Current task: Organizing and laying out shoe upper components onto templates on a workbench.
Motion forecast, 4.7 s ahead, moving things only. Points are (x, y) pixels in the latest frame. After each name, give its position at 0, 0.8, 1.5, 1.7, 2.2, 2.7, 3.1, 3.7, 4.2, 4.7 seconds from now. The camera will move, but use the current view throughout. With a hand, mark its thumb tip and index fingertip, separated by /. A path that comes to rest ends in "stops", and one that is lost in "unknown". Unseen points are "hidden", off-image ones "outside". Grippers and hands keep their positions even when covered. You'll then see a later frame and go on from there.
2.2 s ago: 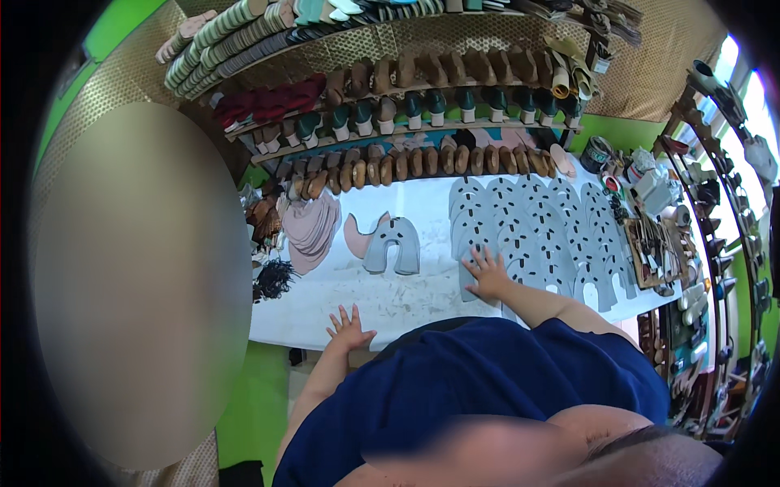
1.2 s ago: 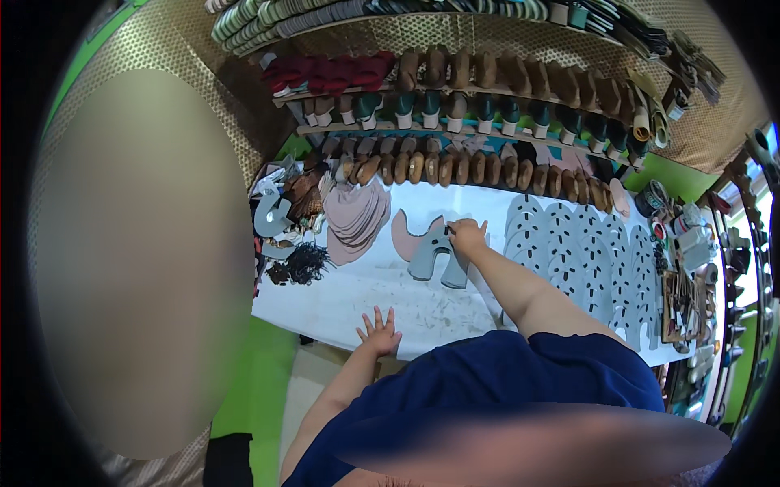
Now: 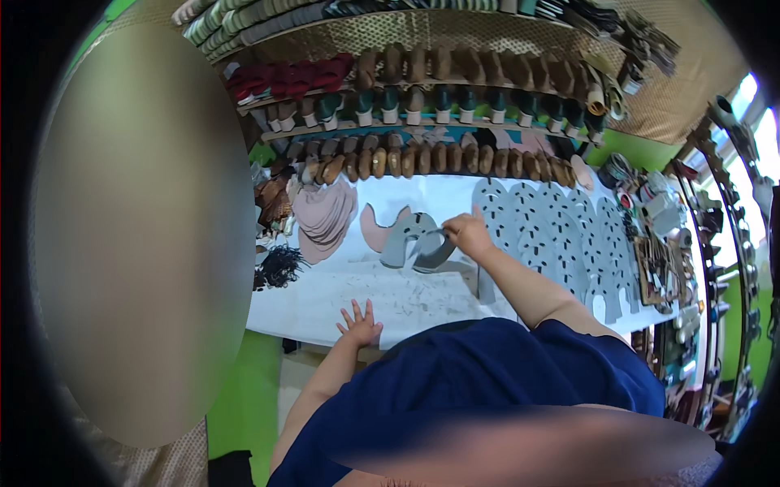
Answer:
grey U-shaped shoe upper: (434, 246) (509, 302) (497, 276) stops
grey U-shaped shoe upper: (409, 229) (409, 229) (409, 229) (409, 229) (409, 229) (409, 229) (411, 233) (412, 231) (433, 227) (459, 192)
right hand: (448, 233)/(445, 229) (512, 290)/(510, 284) (498, 279)/(498, 272) (489, 299)/(495, 274) (484, 306)/(491, 279) (431, 237)/(433, 225) (425, 233)/(424, 221) (424, 235)/(420, 224) (445, 229)/(442, 227) (465, 189)/(466, 187)

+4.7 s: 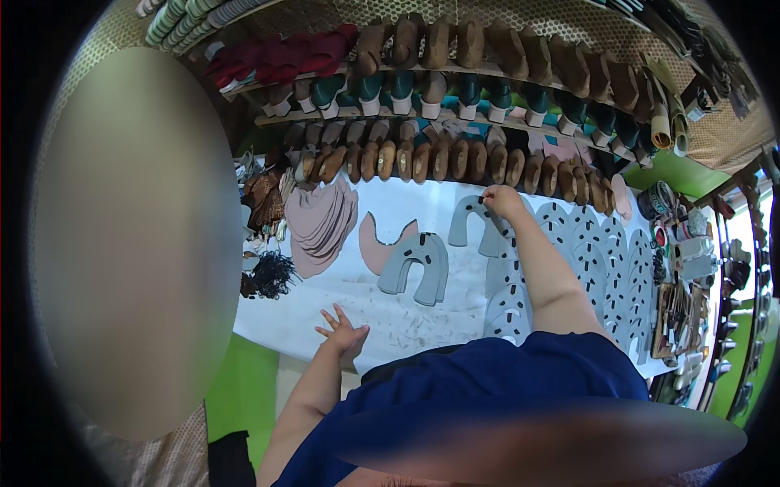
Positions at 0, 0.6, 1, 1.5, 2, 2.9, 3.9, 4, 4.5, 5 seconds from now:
grey U-shaped shoe upper: (418, 253) (418, 253) (418, 253) (418, 253) (421, 260) (474, 236) (470, 226) stops
right hand: (484, 202)/(485, 199) (471, 201)/(477, 184) unknown

